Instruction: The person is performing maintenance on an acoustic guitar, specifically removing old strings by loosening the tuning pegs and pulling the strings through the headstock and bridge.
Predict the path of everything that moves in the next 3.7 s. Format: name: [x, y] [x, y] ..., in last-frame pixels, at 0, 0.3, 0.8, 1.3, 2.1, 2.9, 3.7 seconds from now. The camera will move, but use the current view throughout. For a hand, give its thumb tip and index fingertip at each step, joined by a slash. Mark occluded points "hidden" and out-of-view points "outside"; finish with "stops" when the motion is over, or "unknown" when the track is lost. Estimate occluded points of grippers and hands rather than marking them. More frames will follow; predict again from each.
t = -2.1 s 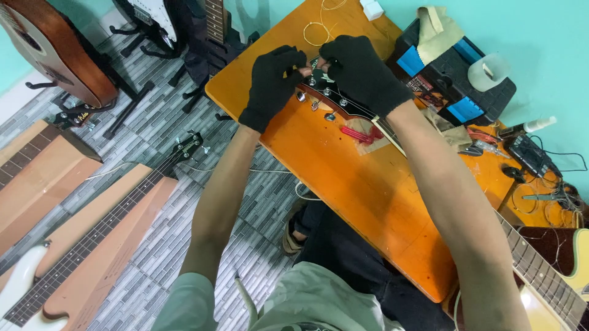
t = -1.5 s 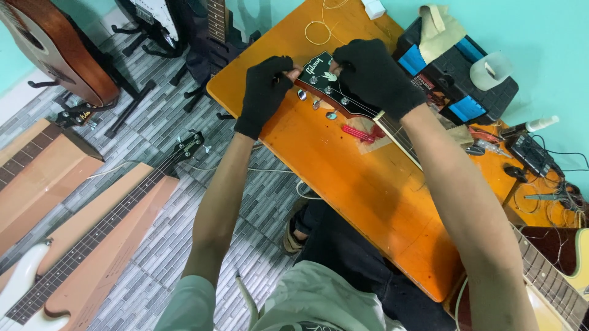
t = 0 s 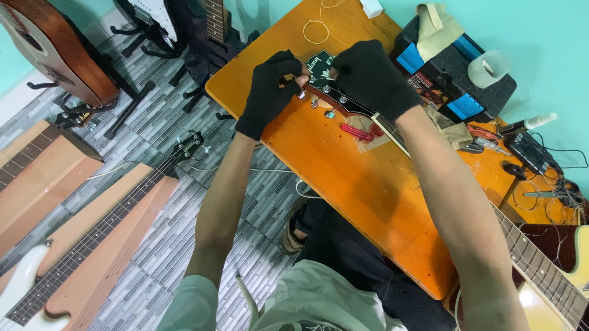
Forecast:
thin guitar string: [335, 81] [335, 79] [334, 78] [314, 78] [399, 126] [388, 118] [390, 121]
left hand: [308, 76]/[306, 77] [308, 75]/[308, 75] [307, 75]/[307, 74] [307, 74]/[299, 77] [313, 79]/[311, 81] [294, 70]/[279, 73] [317, 78]/[314, 84]
right hand: [332, 68]/[334, 80] [335, 65]/[333, 73] [336, 64]/[334, 75] [323, 70]/[324, 78] [414, 130]/[409, 136] [409, 131]/[404, 134] [407, 123]/[401, 130]

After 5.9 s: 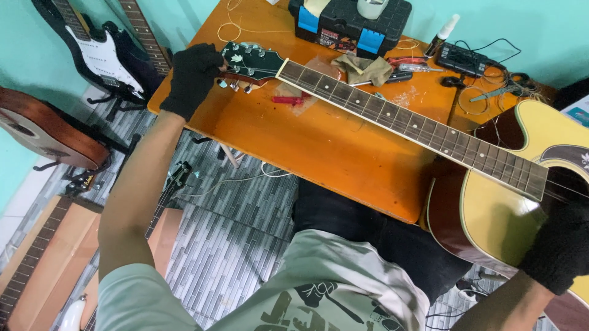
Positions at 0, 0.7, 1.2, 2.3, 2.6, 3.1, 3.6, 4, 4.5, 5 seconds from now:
thin guitar string: [377, 109] [492, 126] [310, 59] [485, 103] [394, 78] [332, 63] [295, 75] [231, 62] [232, 64] [237, 69]
left hand: [220, 62]/[225, 70] [221, 63]/[224, 74] [216, 62]/[223, 71] [234, 57]/[229, 64] [234, 56]/[230, 61] [230, 63]/[228, 62] [224, 61]/[225, 69] [229, 61]/[224, 68] [215, 70]/[208, 64] [223, 90]/[219, 90]
right hand: [559, 209]/[558, 215] [466, 126]/[507, 107] [285, 53]/[327, 24] [452, 94]/[462, 104] [363, 78]/[373, 94] [309, 62]/[348, 37] [300, 83]/[296, 71] [227, 69]/[237, 63] [232, 56]/[233, 62] [233, 86]/[231, 63]

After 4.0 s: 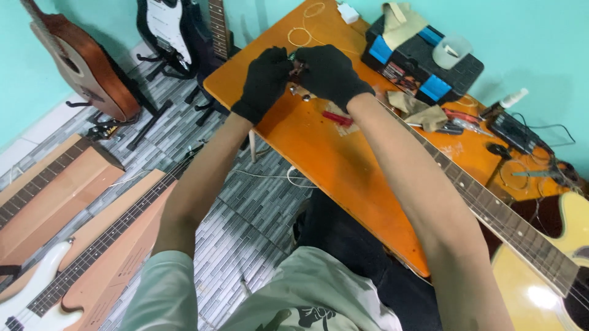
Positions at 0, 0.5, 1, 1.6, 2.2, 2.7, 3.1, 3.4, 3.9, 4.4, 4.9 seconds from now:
red string winder: [337, 119] [337, 119] [337, 119] [337, 119] [308, 113] [305, 118] [275, 86] [276, 88] [280, 88] [284, 88] [279, 86]
clear plastic bag: [345, 123] [345, 123] [345, 123] [345, 123] [318, 133] [341, 141] [367, 150] stops
left hand: [295, 66]/[288, 71] [280, 70]/[276, 63] [277, 90]/[274, 88] [326, 141]/[333, 125] [310, 122]/[309, 109] [303, 123]/[303, 113] [276, 109]/[276, 100] [277, 116]/[281, 108] [282, 105]/[276, 94] [285, 100]/[277, 77] [278, 87]/[275, 85]
right hand: [292, 73]/[303, 70] [300, 62]/[298, 68] [290, 90]/[295, 67] [304, 67]/[294, 70] [302, 66]/[299, 69] [298, 72]/[296, 69] [299, 71]/[299, 71] [300, 68]/[295, 64] [287, 72]/[296, 68] [298, 66]/[295, 67] [299, 64]/[298, 70]

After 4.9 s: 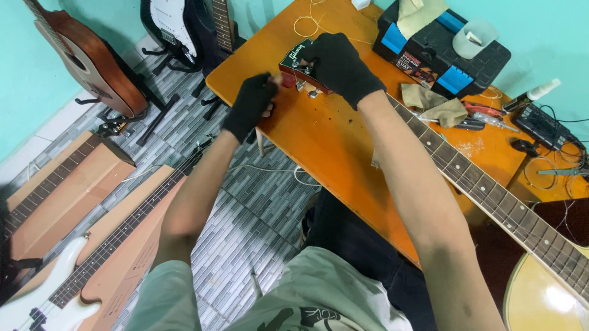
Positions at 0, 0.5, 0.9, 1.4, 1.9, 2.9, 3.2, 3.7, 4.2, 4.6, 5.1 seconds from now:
red string winder: [284, 81] [285, 79] [286, 80] [283, 74] [282, 75] [281, 71] [280, 78] [280, 67] [281, 79] stops
thin guitar string: [307, 64] [306, 64] [306, 63] [305, 59] [308, 60] [311, 60] [312, 59] [314, 53] [310, 63] stops
left hand: [283, 83]/[280, 80] [286, 87]/[280, 100] [286, 80]/[285, 96] [280, 72]/[278, 75] [273, 67]/[275, 79] [274, 71]/[272, 70] [272, 89]/[273, 85] [270, 61]/[270, 70] [267, 87]/[270, 90] [291, 97]/[291, 97] [280, 98]/[279, 95]
right hand: [305, 58]/[305, 64] [295, 82]/[302, 62] [301, 58]/[304, 63] [297, 64]/[305, 65] [319, 109]/[309, 58] [338, 89]/[312, 58] [339, 87]/[311, 57] [342, 84]/[313, 52] [337, 91]/[311, 61] stops

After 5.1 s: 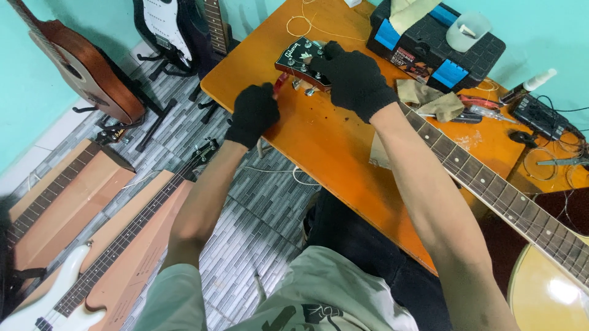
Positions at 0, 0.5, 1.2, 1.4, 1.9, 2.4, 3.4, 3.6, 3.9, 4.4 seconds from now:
red string winder: [280, 83] [277, 79] [279, 63] [265, 78] [281, 77] [286, 81] [280, 77] [282, 80] [285, 73] [281, 79]
left hand: [277, 99]/[276, 96] [268, 87]/[268, 86] [277, 69]/[278, 67] [255, 79]/[260, 64] [275, 79]/[268, 55] [294, 101]/[289, 93] [267, 77]/[270, 86] [276, 94]/[277, 91] [282, 79]/[285, 83] [275, 95]/[273, 89]

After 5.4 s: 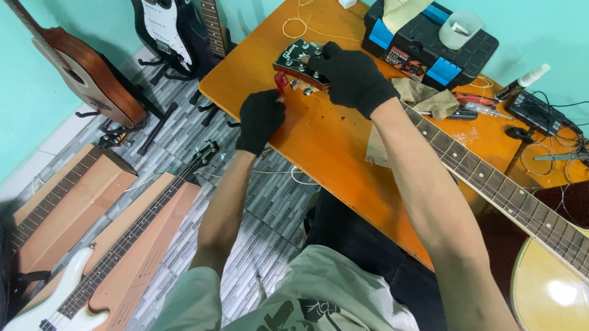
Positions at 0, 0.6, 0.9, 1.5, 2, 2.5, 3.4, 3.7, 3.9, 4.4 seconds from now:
left hand: [282, 97]/[282, 104] [264, 77]/[268, 87] [285, 97]/[285, 97] [269, 83]/[270, 86] [267, 67]/[270, 80] [284, 83]/[288, 86] [267, 75]/[271, 85] [291, 93]/[290, 96] [275, 68]/[276, 84] [291, 90]/[290, 99]

